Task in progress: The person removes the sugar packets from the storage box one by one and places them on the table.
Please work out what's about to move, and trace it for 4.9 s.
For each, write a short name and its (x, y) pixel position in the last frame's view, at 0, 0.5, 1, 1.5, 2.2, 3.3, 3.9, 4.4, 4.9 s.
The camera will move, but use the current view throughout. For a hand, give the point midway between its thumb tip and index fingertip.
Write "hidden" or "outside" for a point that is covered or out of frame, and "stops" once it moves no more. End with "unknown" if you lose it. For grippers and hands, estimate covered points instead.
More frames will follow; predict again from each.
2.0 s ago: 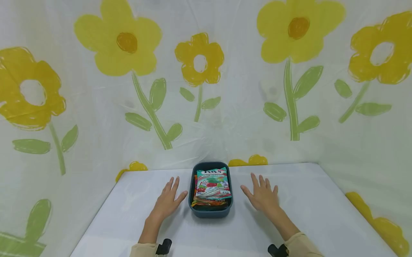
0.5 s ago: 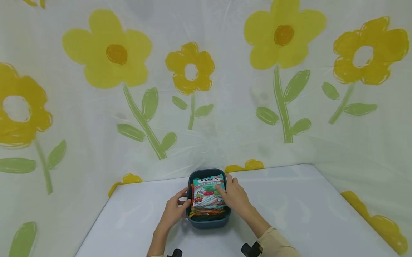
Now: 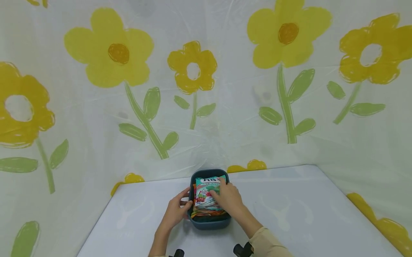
teal Fox's mint candy packets: (209, 193) (210, 192) (210, 192) (208, 193) (208, 192) (212, 190) (219, 188) (226, 187) (232, 183)
right hand: (215, 186) (212, 189) (210, 189) (211, 185) (212, 179) (216, 179) (224, 177) (231, 177) (238, 174)

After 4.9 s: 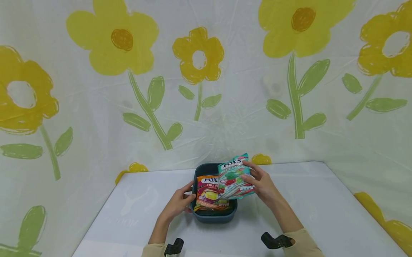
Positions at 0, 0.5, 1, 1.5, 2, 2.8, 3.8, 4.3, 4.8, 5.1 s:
teal Fox's mint candy packets: (235, 178) (241, 178) (246, 178) (249, 176) (253, 176) (255, 182) (249, 185) stops
right hand: (242, 169) (248, 169) (253, 168) (257, 166) (261, 166) (262, 171) (254, 174) (252, 175) (253, 177) (252, 179)

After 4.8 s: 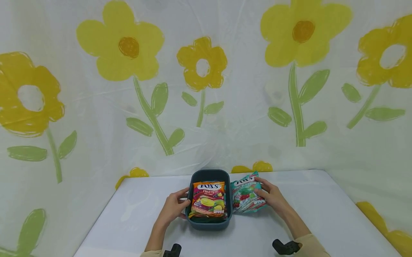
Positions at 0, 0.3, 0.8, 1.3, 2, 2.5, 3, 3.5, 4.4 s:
right hand: (254, 184) (254, 186) (255, 189) (257, 191) (254, 197) (254, 200) (252, 199) (252, 197) (245, 195)

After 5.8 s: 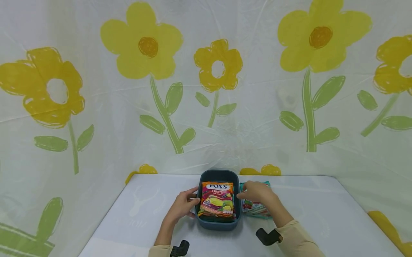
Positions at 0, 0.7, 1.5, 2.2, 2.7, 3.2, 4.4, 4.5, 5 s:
right hand: (240, 197) (228, 194) (217, 195) (217, 195) (217, 193) (214, 185) (212, 181) stops

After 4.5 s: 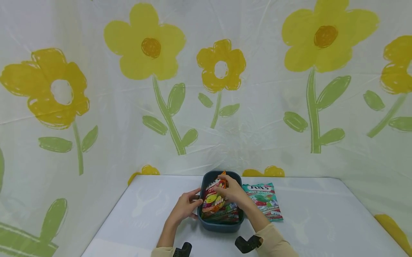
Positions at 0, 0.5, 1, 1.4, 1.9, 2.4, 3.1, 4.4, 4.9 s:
orange Fox's fruit candy packets: (215, 195) (215, 194) (219, 193) (222, 192) (227, 191) (233, 191) (247, 191) (278, 191) (289, 190)
right hand: (215, 183) (217, 183) (222, 181) (227, 181) (233, 181) (239, 182) (254, 184) (289, 182) (301, 181)

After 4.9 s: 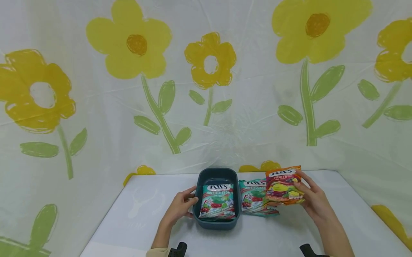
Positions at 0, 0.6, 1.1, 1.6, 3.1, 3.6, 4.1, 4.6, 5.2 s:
orange Fox's fruit candy packets: (284, 186) (290, 189) (291, 192) (290, 193) (290, 197) stops
right hand: (297, 176) (303, 178) (303, 180) (301, 180) (295, 192) (295, 194) stops

